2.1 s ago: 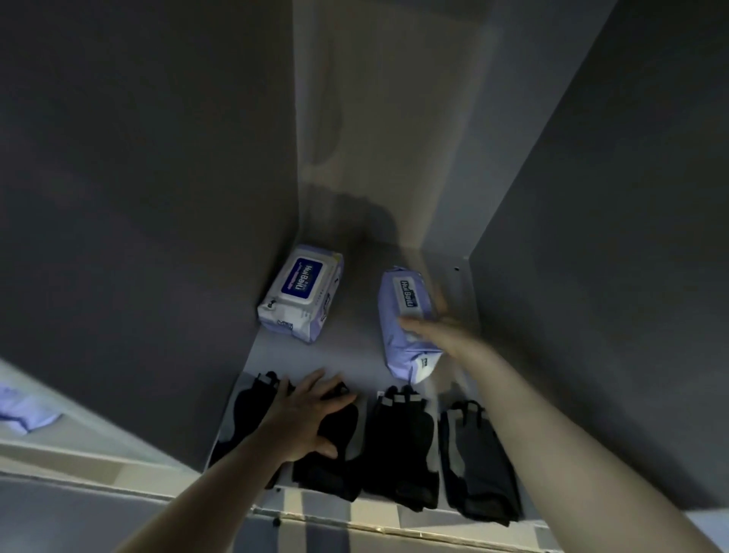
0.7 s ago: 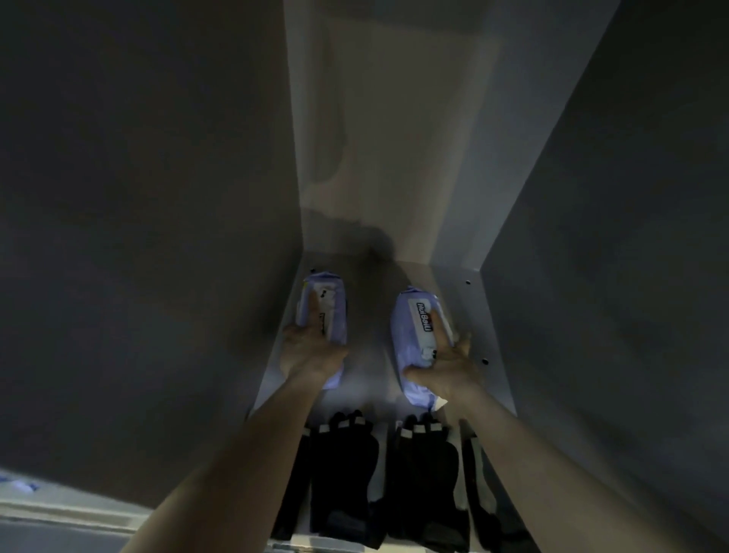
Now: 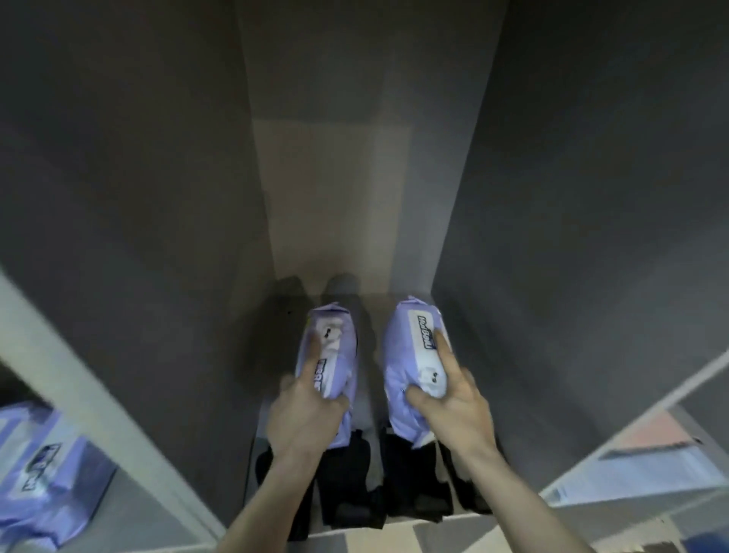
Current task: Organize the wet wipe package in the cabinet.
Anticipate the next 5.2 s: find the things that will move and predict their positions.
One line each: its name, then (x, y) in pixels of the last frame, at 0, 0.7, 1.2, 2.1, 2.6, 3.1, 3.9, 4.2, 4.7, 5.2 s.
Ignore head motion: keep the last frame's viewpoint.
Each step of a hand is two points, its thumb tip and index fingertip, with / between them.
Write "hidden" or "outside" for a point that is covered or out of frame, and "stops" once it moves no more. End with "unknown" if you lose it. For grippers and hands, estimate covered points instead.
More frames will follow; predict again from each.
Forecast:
purple wet wipe pack: (415, 367) outside outside (169, 459) (159, 457) (160, 470) (160, 470) hidden hidden hidden
purple wet wipe pack: (327, 367) outside outside outside outside outside hidden hidden hidden hidden
left hand: (341, 389)/(312, 329) outside outside outside outside outside outside outside outside outside
right hand: (411, 388)/(438, 327) outside outside (85, 503)/(146, 428) (68, 500)/(137, 420) outside outside unknown

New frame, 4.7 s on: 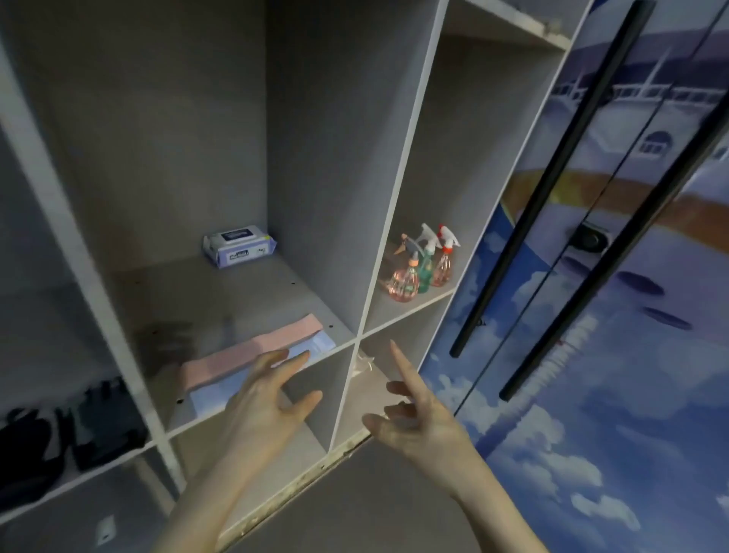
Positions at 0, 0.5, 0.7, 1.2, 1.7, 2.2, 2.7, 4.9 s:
purple wet wipe pack: (239, 246) (239, 246) (239, 246) (239, 246) (239, 246) (234, 245) (246, 264) hidden
left hand: (314, 392)/(306, 351) (345, 307)/(332, 280) (346, 298)/(326, 274) (295, 310)/(270, 294) (230, 319)/(207, 309) (228, 336)/(198, 314) (226, 337)/(196, 314) unknown
right hand: (363, 414)/(393, 337) (379, 308)/(391, 256) (376, 289)/(382, 237) (322, 301)/(310, 258) (259, 317)/(247, 295) (244, 258)/(233, 228) (250, 276)/(250, 246) unknown

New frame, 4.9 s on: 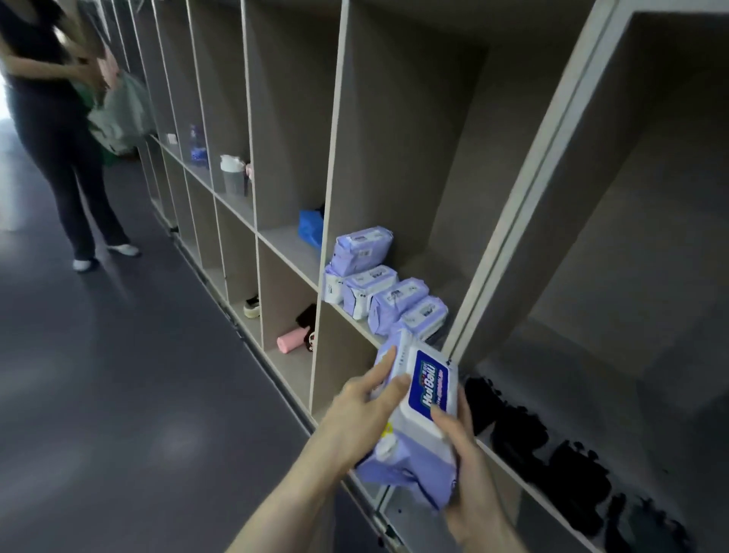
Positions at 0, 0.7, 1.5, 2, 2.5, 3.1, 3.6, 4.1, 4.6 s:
purple wet wipe pack: (424, 317) (424, 317) (424, 317) (424, 317) (424, 317) (424, 317) (412, 316) (410, 304) (410, 304)
purple wet wipe pack: (361, 250) (354, 223) (358, 237) stops
purple wet wipe pack: (415, 413) (384, 277) (389, 283) (380, 265) stops
left hand: (415, 377)/(407, 345) (357, 245)/(369, 232) (356, 255)/(359, 244) (344, 278)/(378, 245) (346, 277)/(379, 249) (346, 282)/(378, 251) (339, 275)/(379, 251) (337, 282)/(368, 247) (344, 285)/(370, 259)
right hand: (426, 382)/(441, 339) (388, 266)/(406, 254) (387, 262)/(415, 268) (359, 257)/(382, 247) (356, 322)/(389, 288) (371, 310)/(389, 287) (382, 334)/(405, 313) (361, 280)/(379, 251) (366, 288)/(397, 258)

